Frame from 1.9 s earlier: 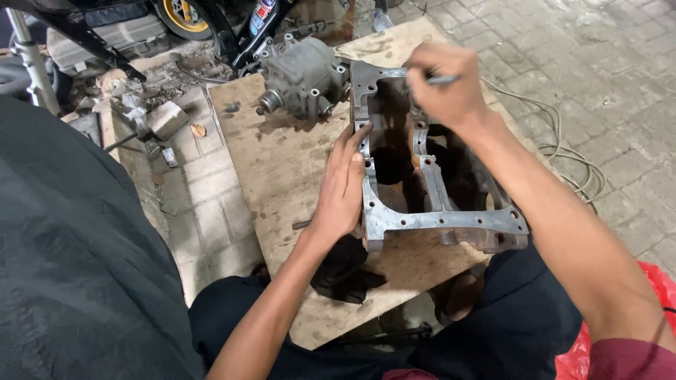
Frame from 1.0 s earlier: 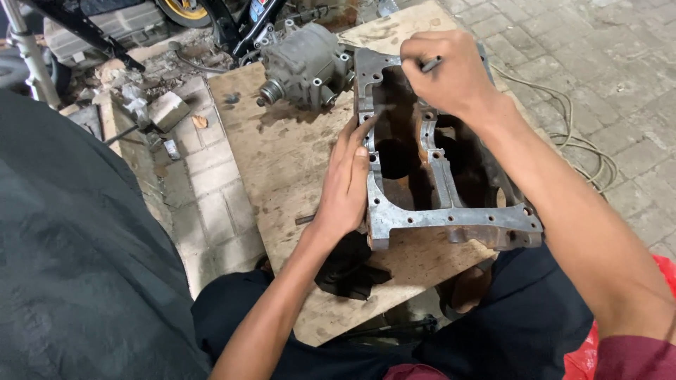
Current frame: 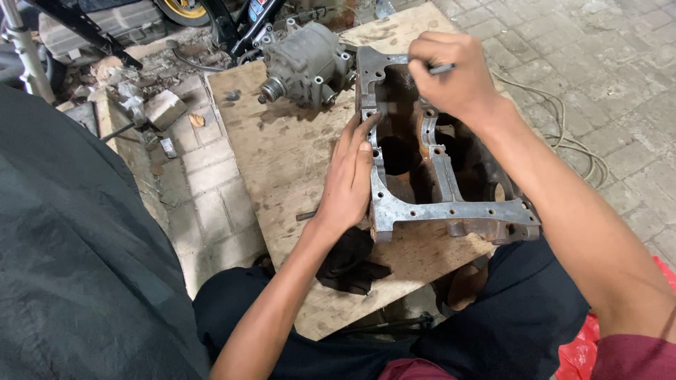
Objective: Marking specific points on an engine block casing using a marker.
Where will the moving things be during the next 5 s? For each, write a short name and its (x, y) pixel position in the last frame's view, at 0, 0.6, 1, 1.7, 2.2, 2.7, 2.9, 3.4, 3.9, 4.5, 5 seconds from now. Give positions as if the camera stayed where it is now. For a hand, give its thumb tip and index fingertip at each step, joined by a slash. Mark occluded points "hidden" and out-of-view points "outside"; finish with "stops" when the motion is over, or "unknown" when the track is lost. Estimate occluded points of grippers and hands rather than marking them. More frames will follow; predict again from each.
slim grey marker-like tool: (435, 70) (445, 68) (435, 71) (494, 46) (450, 54) (456, 55) (450, 60) (436, 66) (427, 66) (463, 65) (455, 75)
right hand: (421, 62)/(419, 69) (429, 54)/(422, 66) (419, 62)/(415, 71) (489, 9)/(458, 28) (424, 56)/(426, 31) (422, 50)/(430, 67) (414, 54)/(425, 66) (405, 64)/(413, 68) (404, 67)/(411, 73) (426, 46)/(423, 56) (442, 62)/(433, 77)

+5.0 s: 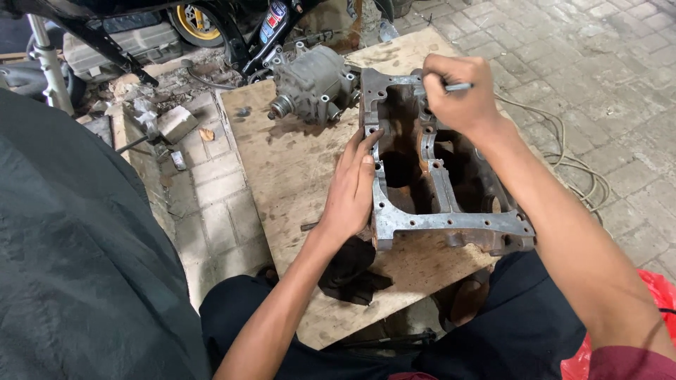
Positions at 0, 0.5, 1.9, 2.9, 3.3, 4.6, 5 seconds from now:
slim grey marker-like tool: (449, 88) (430, 89) (443, 86) (425, 94) (424, 99) (433, 84) (444, 82)
right hand: (436, 76)/(428, 90) (420, 82)/(414, 90) (430, 70)/(421, 80) (417, 87)/(414, 96) (412, 90)/(411, 99) (420, 75)/(418, 90) (431, 68)/(421, 84)

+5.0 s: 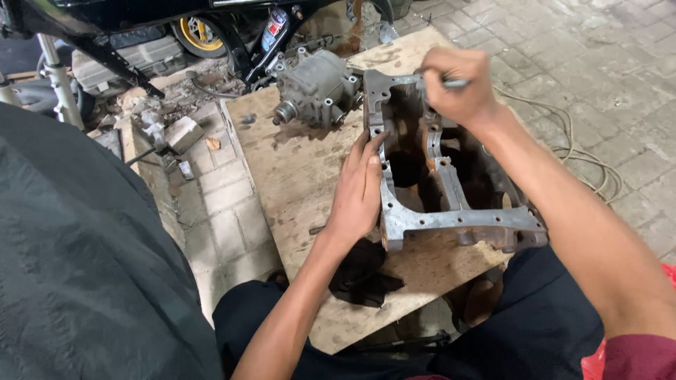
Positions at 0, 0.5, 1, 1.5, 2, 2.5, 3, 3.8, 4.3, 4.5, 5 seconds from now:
slim grey marker-like tool: (447, 82) (446, 89) (441, 94) (450, 87) (436, 91) (453, 79) (470, 59) (442, 57) (445, 82) (448, 81) (442, 82)
right hand: (433, 69)/(423, 85) (432, 74)/(426, 83) (429, 83)/(428, 94) (436, 73)/(426, 87) (421, 83)/(421, 101) (441, 65)/(433, 76) (448, 54)/(455, 24) (429, 78)/(428, 68) (427, 85)/(429, 82) (429, 81)/(430, 82) (427, 76)/(431, 82)

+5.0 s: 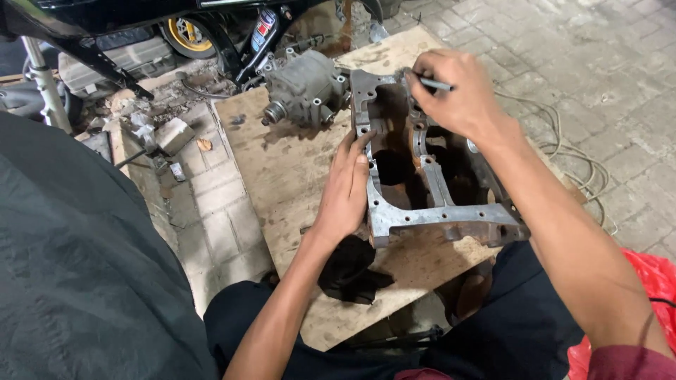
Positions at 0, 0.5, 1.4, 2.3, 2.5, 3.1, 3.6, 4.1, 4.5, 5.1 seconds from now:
slim grey marker-like tool: (429, 82) (427, 90) (426, 97) (421, 99) (426, 94) (411, 104) (427, 87) (422, 95) (421, 99) (413, 95)
right hand: (414, 76)/(417, 82) (417, 89)/(417, 96) (416, 91)/(415, 98) (410, 96)/(409, 99) (408, 90)/(412, 90) (403, 101)/(404, 95) (410, 82)/(414, 85) (413, 91)/(415, 98) (412, 97)/(414, 97) (404, 93)/(403, 91)

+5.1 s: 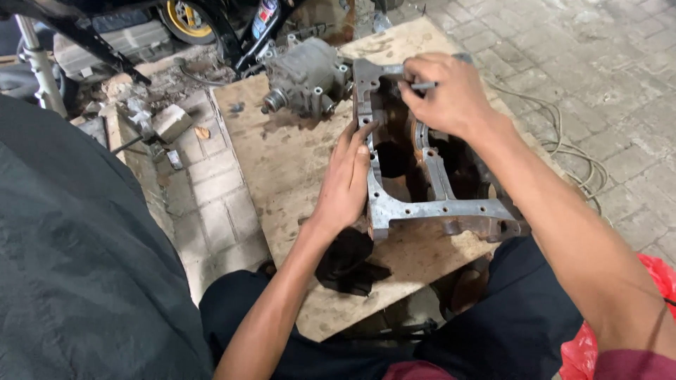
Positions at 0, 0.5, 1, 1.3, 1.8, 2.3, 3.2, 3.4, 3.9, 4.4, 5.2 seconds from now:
slim grey marker-like tool: (418, 85) (432, 79) (429, 80) (438, 73) (419, 80) (420, 73) (428, 74) (425, 76) (459, 56) (447, 71) (427, 95)
right hand: (409, 83)/(407, 81) (415, 75)/(417, 77) (413, 83)/(412, 86) (417, 73)/(424, 79) (408, 85)/(409, 79) (407, 75)/(409, 71) (409, 64)/(415, 72) (407, 73)/(410, 75) (434, 37)/(431, 43) (422, 61)/(420, 69) (413, 95)/(412, 90)

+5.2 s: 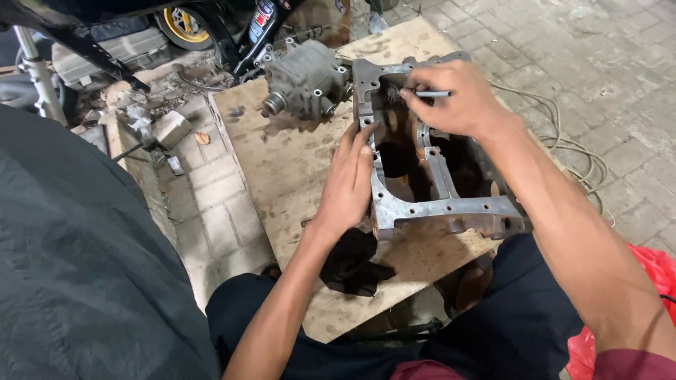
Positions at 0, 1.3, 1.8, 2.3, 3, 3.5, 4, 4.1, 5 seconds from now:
slim grey marker-like tool: (425, 94) (447, 67) (444, 78) (432, 82) (437, 75) (458, 46) (441, 71) (459, 52) (446, 70)
right hand: (411, 95)/(410, 89) (422, 58)/(421, 65) (421, 70)/(422, 82) (416, 79)/(415, 71) (419, 72)/(412, 86) (444, 20)/(432, 31) (420, 51)/(412, 61) (440, 29)/(431, 44) (421, 67)/(417, 43)

